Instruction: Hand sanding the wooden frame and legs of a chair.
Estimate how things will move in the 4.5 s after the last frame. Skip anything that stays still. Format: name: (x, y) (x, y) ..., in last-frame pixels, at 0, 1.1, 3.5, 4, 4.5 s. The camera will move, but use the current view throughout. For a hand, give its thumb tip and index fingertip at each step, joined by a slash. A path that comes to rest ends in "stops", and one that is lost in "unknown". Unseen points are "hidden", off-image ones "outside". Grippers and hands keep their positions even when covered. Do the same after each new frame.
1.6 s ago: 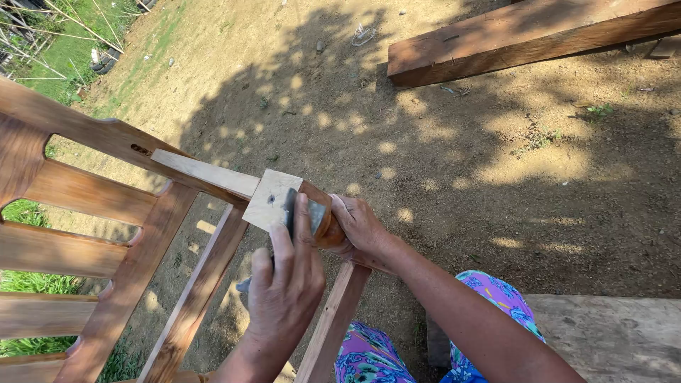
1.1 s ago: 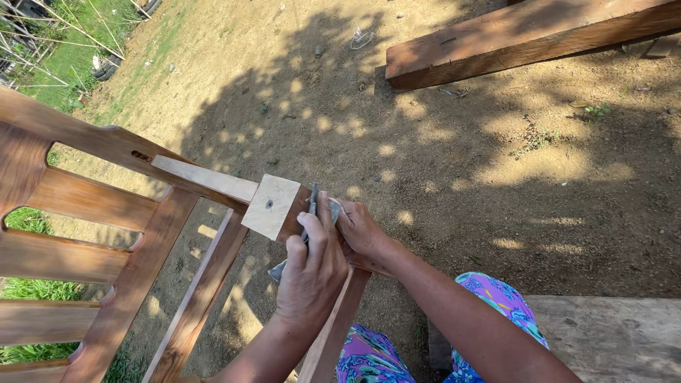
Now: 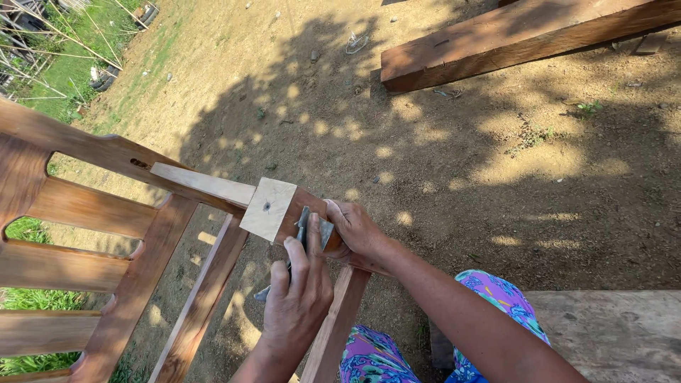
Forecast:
folded grey sandpaper: (312, 229) (303, 255) (259, 242) (243, 251) (258, 244)
left hand: (312, 260)/(301, 244) (316, 287)/(308, 254) unknown
right hand: (327, 202)/(317, 212) (347, 213)/(331, 208) (251, 259)/(264, 222) (239, 272)/(242, 233) (255, 267)/(260, 228)

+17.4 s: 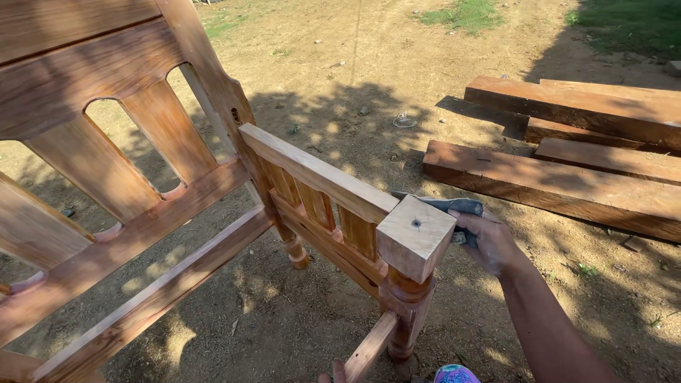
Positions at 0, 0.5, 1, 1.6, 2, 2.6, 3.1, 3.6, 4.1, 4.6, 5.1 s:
folded grey sandpaper: (452, 209) (460, 217) (439, 191) (453, 221) (440, 206) (439, 207) (440, 201) (437, 191) (440, 204) (509, 246) (415, 376)
right hand: (459, 211)/(451, 211) (455, 219)/(439, 215) (451, 198)/(440, 195) (464, 230)/(446, 229) (461, 221)/(446, 217) (453, 218)/(439, 224) (461, 200)/(444, 203) (457, 188)/(441, 195) (462, 206)/(448, 208) (544, 243)/(522, 236) (441, 356)/(432, 366)

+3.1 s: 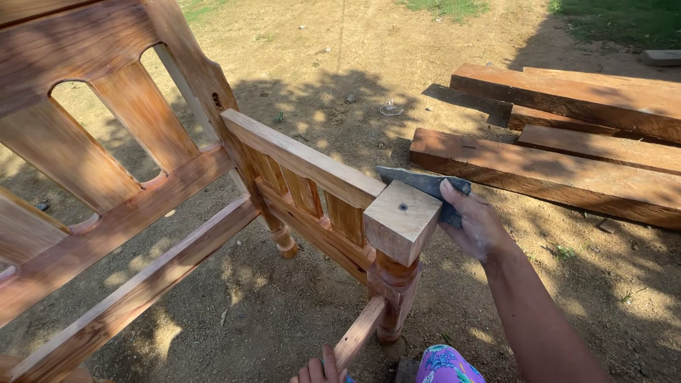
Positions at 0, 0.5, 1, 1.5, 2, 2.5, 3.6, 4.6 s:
folded grey sandpaper: (428, 187) (425, 178) (428, 191) (495, 232) (402, 359) (301, 272) (325, 238) (331, 252)
right hand: (449, 186)/(432, 189) (445, 174)/(429, 181) (449, 192)/(436, 195) (528, 228)/(507, 222) (428, 339)/(419, 349) (386, 228)/(390, 201) (349, 204)/(360, 188) (356, 205)/(359, 194)

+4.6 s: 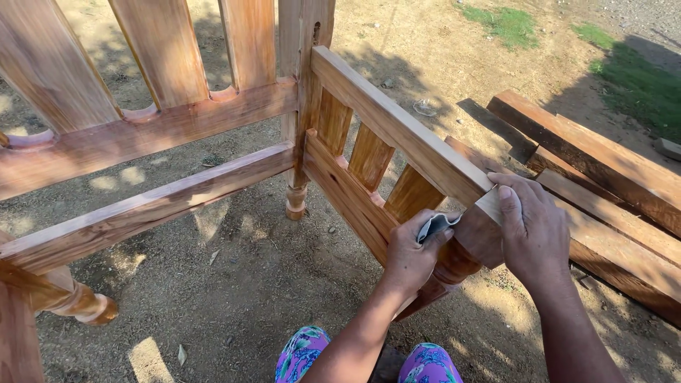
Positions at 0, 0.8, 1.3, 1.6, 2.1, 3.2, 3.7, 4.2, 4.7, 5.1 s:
folded grey sandpaper: (434, 227) (437, 215) (438, 231) (460, 232) (460, 243) (473, 230) (471, 231) (475, 228) (470, 235) (414, 257)
left hand: (454, 230)/(456, 215) (458, 219)/(462, 206) (458, 231)/(459, 214) (468, 228)/(463, 204) (460, 237)/(457, 213) (485, 233)/(469, 196) (496, 245)/(469, 202) (490, 230)/(473, 195) (486, 241)/(466, 204) (434, 260)/(420, 237)
right hand: (505, 188)/(494, 178) (509, 185)/(497, 177) (509, 186)/(498, 178) (507, 185)/(497, 176) (507, 186)/(496, 176) (506, 185)/(498, 177) (506, 186)/(499, 177) (509, 186)/(500, 177) (511, 185)/(501, 178) (456, 205)/(508, 189)

